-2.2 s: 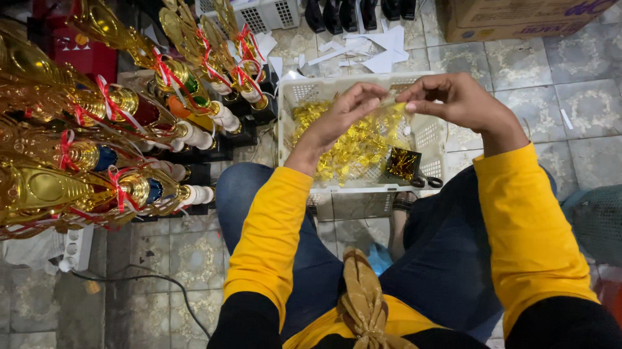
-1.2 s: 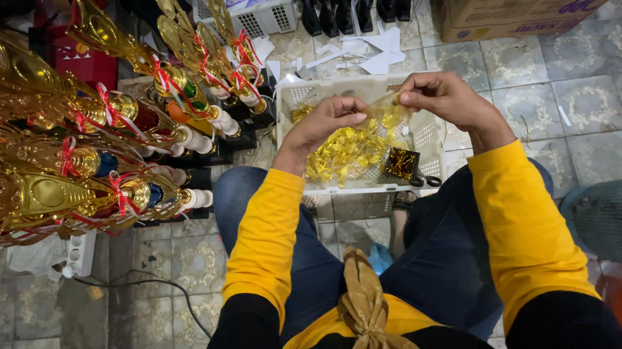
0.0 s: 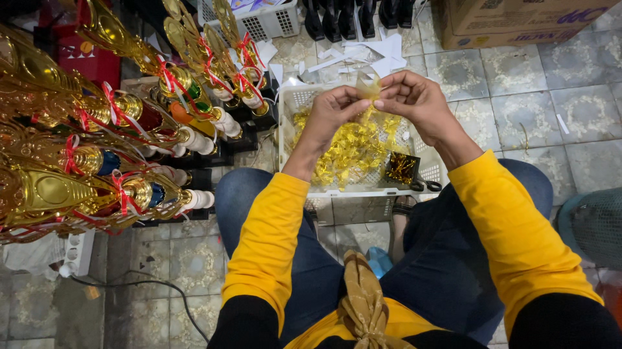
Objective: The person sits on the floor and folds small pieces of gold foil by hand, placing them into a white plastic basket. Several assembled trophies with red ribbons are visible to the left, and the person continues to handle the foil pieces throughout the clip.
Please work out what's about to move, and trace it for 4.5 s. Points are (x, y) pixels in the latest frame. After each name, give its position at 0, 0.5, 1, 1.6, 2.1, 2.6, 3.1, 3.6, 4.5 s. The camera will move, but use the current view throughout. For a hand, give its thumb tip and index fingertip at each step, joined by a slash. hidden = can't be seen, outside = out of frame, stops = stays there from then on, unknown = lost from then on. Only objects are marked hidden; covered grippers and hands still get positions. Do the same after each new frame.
gold ribbon bow: (368, 88) (369, 89) (376, 95) (373, 98) (372, 102) (366, 94) (363, 91) (368, 96) (373, 98)
gold twist tie: hidden hidden hidden hidden hidden hidden hidden (428, 135) (383, 101)
left hand: (370, 103)/(368, 95) (375, 108)/(371, 101) (375, 113)/(374, 108) (372, 107)/(366, 92) (371, 110)/(367, 101) (363, 100)/(358, 95) (360, 98)/(355, 91) (365, 102)/(360, 100) (368, 99)/(366, 96)
right hand: (377, 107)/(380, 84) (376, 106)/(381, 82) (370, 110)/(374, 74) (370, 103)/(374, 73) (377, 114)/(380, 81) (416, 154)/(420, 149) (412, 158)/(418, 156) (427, 135)/(427, 132) (386, 110)/(387, 98)

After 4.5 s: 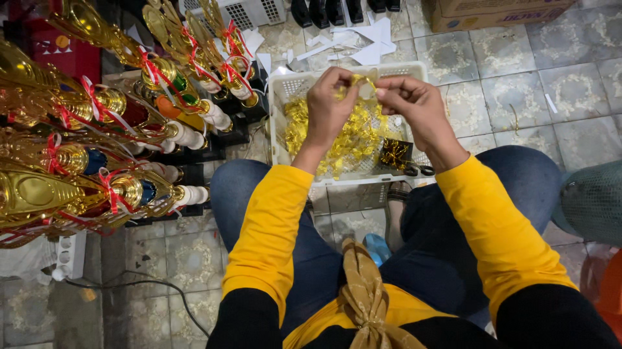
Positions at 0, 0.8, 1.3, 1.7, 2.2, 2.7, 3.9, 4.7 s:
gold ribbon bow: (363, 83) (363, 82) (365, 87) (365, 92) (359, 88) (370, 88) (360, 87) (368, 105)
gold twist tie: (372, 85) (363, 93) (358, 101) (366, 99) (354, 99) (368, 94) (360, 93) hidden
left hand: (357, 84)/(355, 81) (359, 79)/(354, 74) (355, 89)/(359, 88) (363, 95)/(365, 89) (357, 88)/(350, 86) (368, 93)/(366, 82) (355, 93)/(357, 90) (356, 95)/(362, 104)
right hand: (376, 95)/(376, 83) (366, 98)/(378, 72) (368, 98)/(366, 92) (378, 89)/(373, 86) (369, 97)/(363, 97) (374, 101)/(372, 90) (368, 88)/(364, 93) (373, 104)/(365, 111)

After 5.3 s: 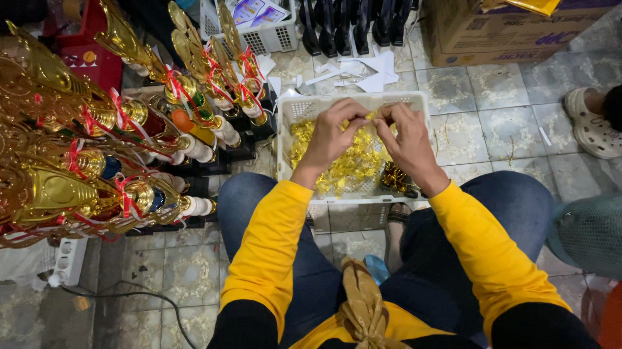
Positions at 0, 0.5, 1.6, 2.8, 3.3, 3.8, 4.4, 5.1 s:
gold ribbon bow: (371, 116) (384, 109) hidden hidden hidden hidden hidden hidden
gold ribbon bow: hidden hidden hidden (387, 112) (436, 124) (404, 106) (395, 26) (413, 17)
white plastic basket: (355, 147) (355, 147) (355, 147) (352, 151) (366, 133) stops
left hand: (368, 119)/(370, 117) (361, 107)/(372, 110) (337, 133)/(324, 116) (350, 198)/(348, 197) (357, 182)/(360, 179) (398, 85)/(401, 90) (370, 46)/(375, 43) (399, 40)/(402, 26)
right hand: (378, 119)/(378, 121) (385, 112)/(387, 99) (381, 162)/(384, 155) (381, 99)/(382, 95) (446, 121)/(439, 113) (411, 121)/(408, 110) (431, 28)/(432, 3) (430, 2)/outside

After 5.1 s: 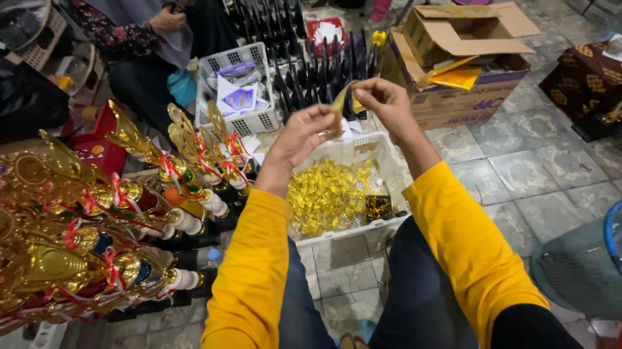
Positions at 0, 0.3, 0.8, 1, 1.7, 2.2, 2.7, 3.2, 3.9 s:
gold ribbon bow: (342, 102) (337, 107) (329, 102) (328, 100) (328, 99) (329, 101) (333, 101) (332, 107) (335, 115)
left hand: (334, 117)/(335, 108) (333, 123)/(331, 116) (327, 111)/(322, 106) (331, 112)/(323, 101) (335, 114)/(332, 109) (335, 117)/(332, 110) (334, 115)/(333, 110) (336, 121)/(335, 118) (336, 123)/(332, 115)
right hand: (352, 92)/(353, 85) (340, 111)/(347, 101) (328, 120)/(331, 110) (336, 111)/(339, 96) (338, 115)/(338, 100) (338, 116)/(338, 102) (339, 115)/(341, 102) (345, 112)/(347, 82) (335, 119)/(336, 100)

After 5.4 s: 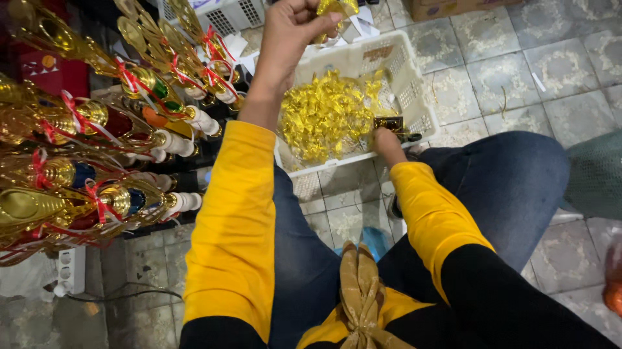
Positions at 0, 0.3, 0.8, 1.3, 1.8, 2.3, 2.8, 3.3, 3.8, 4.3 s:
gold ribbon bow: (336, 8) (334, 11) (328, 16) (329, 20) (327, 13) outside outside outside outside outside
gold twist tie: hidden hidden hidden hidden outside outside outside (316, 5) stops
left hand: (339, 19)/(326, 12) (338, 18)/(332, 12) (335, 24)/(324, 13) (333, 27)/(324, 15) (332, 20)/(325, 14) outside outside outside outside outside
right hand: (371, 147)/(374, 142) (391, 128)/(384, 125) (382, 130)/(383, 132) (388, 88)/(392, 92) outside outside outside outside outside outside

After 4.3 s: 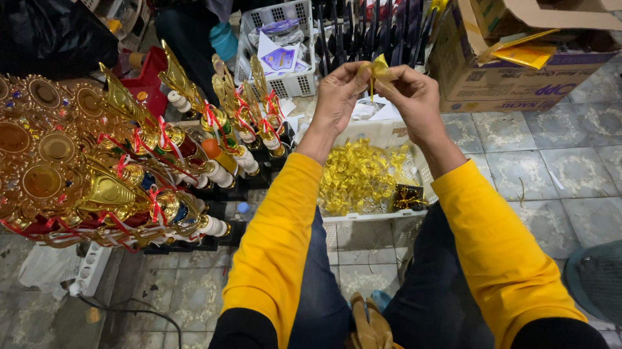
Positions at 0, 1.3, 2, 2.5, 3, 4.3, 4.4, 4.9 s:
gold ribbon bow: (378, 70) (379, 78) (379, 80) (378, 80) (385, 78) (379, 88) (382, 85) (386, 78)
gold twist tie: (371, 87) (382, 92) (395, 75) (385, 86) (389, 82) hidden hidden hidden
left hand: (367, 74)/(366, 65) (377, 85)/(371, 81) (383, 90)/(382, 83) (380, 83)/(376, 84) (379, 84)/(383, 85) (378, 97)/(379, 83) (380, 99)/(381, 87) (370, 75)/(384, 77)
right hand: (376, 84)/(378, 77) (386, 84)/(390, 85) (388, 90)/(387, 85) (389, 92)/(396, 77) (393, 78)/(395, 84) (387, 91)/(390, 89) (389, 95)/(390, 100) (396, 86)/(392, 85)

